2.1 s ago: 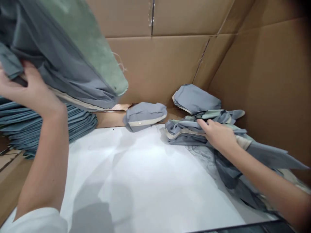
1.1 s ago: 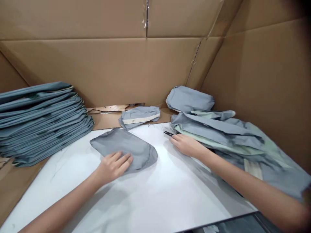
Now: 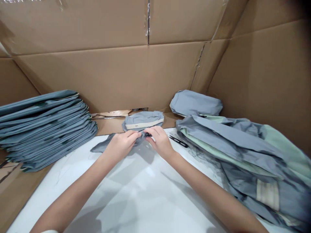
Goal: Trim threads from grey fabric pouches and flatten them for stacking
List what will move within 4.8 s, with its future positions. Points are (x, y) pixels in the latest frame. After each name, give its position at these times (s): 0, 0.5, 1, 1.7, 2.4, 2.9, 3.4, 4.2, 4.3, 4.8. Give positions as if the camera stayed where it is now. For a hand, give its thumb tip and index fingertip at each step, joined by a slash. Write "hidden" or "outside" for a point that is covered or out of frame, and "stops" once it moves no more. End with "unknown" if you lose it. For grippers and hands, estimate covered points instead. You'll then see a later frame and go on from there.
grey and green zippered pouch: (121, 142) (122, 150) (120, 151) (133, 150) (134, 157) (135, 149) (137, 145) (135, 142) (133, 144) (132, 158)
left hand: (132, 138)/(140, 135) (131, 142)/(129, 142) (135, 149)/(136, 150) (139, 155)/(141, 156) (149, 163)/(141, 171) (154, 174)/(148, 179) (135, 159)/(133, 161) (128, 138)/(130, 143) (129, 147)/(131, 150) (143, 140)/(139, 138)
right hand: (146, 139)/(144, 133) (140, 147)/(139, 143) (141, 160)/(141, 161) (152, 170)/(149, 167) (157, 151)/(159, 154) (161, 145)/(160, 148) (162, 145)/(156, 144) (147, 155)/(150, 150) (149, 159)/(147, 150) (155, 147)/(150, 142)

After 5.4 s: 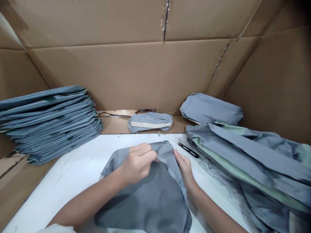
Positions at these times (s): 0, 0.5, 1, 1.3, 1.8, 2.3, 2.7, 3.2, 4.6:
grey and green zippered pouch: (146, 188) (146, 174) (148, 177) (148, 164) (136, 145) (141, 134) (146, 128) (139, 144) (123, 159)
black thread snips: (188, 150) (188, 150) (188, 150) (188, 150) (188, 150) (188, 150) (188, 150) (188, 150) (187, 143)
left hand: (152, 153)/(156, 161) (114, 148)/(117, 148) (120, 157)/(113, 161) (111, 146)/(114, 154) (98, 125)/(98, 141) (128, 145)/(127, 142) (126, 144)/(129, 147) (121, 179)/(123, 180) (145, 129)/(143, 131)
right hand: (173, 150)/(171, 160) (181, 143)/(180, 138) (104, 182)/(120, 175) (114, 176)/(122, 176) (140, 148)/(155, 160) (153, 113)/(153, 123) (166, 110)/(165, 121) (167, 144)/(164, 149) (188, 146)/(193, 148)

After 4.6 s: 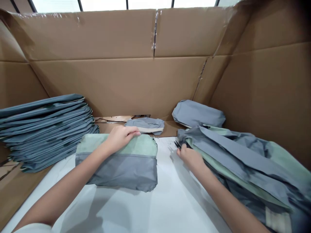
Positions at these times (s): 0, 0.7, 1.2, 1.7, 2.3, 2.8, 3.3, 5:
grey and green zippered pouch: (119, 162) (121, 169) (119, 162) (120, 156) (114, 160) (116, 160) (116, 161) (116, 170)
black thread snips: (178, 146) (173, 152) (145, 153) (151, 140) (132, 147) (135, 147) (133, 146) (144, 148)
left hand: (139, 132)/(137, 134) (133, 123)/(133, 127) (115, 111)/(115, 119) (108, 120)/(111, 129) (108, 123)/(112, 131) (108, 123)/(113, 131) (112, 123)/(115, 131) (80, 144)/(76, 136)
right hand: (180, 148)/(185, 150) (170, 148)/(167, 153) (138, 160)/(147, 154) (146, 141)/(152, 143) (127, 150)/(135, 146) (129, 149)/(138, 146) (127, 148)/(136, 145) (138, 148)/(144, 147)

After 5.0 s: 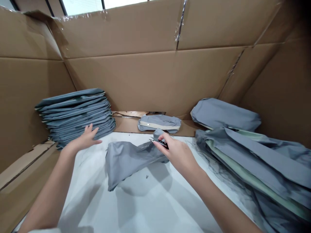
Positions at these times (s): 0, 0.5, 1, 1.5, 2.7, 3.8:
black thread snips: (161, 142) (163, 146) (160, 147) (149, 139) (142, 138) (164, 141)
left hand: (101, 132)/(98, 125) (149, 147)/(143, 150) (142, 136)/(139, 140) (136, 133)/(136, 137) (134, 132)/(136, 136) (103, 135)/(104, 137)
right hand: (155, 142)/(161, 142) (157, 145)/(160, 144) (153, 148)/(157, 146) (143, 141)/(149, 138) (138, 141)/(145, 138) (158, 143)/(159, 129)

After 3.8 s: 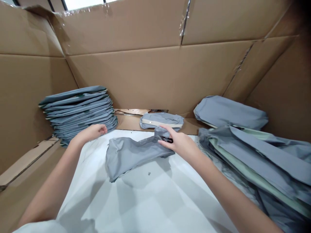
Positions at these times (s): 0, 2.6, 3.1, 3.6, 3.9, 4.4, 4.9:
grey and green zippered pouch: (136, 154) (148, 133) (146, 132) (136, 133) (138, 136) (138, 139) (143, 141)
black thread snips: (166, 138) (177, 131) (172, 136) (168, 131) (171, 131) (161, 142) (176, 129)
right hand: (160, 141)/(161, 127) (170, 131)/(168, 129) (165, 136)/(163, 134) (169, 133)/(163, 133) (167, 132)/(164, 129) (156, 142)/(156, 132) (171, 131)/(175, 122)

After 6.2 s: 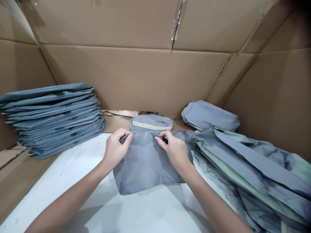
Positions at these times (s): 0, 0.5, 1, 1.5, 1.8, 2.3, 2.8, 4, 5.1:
grey and green zippered pouch: (148, 162) (149, 162) (149, 163) (150, 164) (150, 162) (151, 157) (152, 155) (147, 152) (146, 146)
black thread snips: (161, 138) (163, 138) (162, 138) (164, 138) (164, 138) (163, 137) (164, 137) (165, 135) (163, 124)
left hand: (132, 135)/(131, 140) (132, 135)/(131, 141) (132, 135)/(131, 141) (133, 136)/(132, 142) (133, 136)/(132, 141) (132, 134)/(131, 139) (133, 139)/(134, 142) (131, 132)/(131, 132) (125, 132)/(122, 137)
right hand: (157, 138)/(161, 137) (157, 139)/(162, 136) (158, 139)/(163, 136) (159, 139)/(163, 136) (159, 139)/(164, 137) (158, 139)/(163, 135) (159, 138)/(164, 135) (153, 136)/(157, 126) (166, 122)/(161, 126)

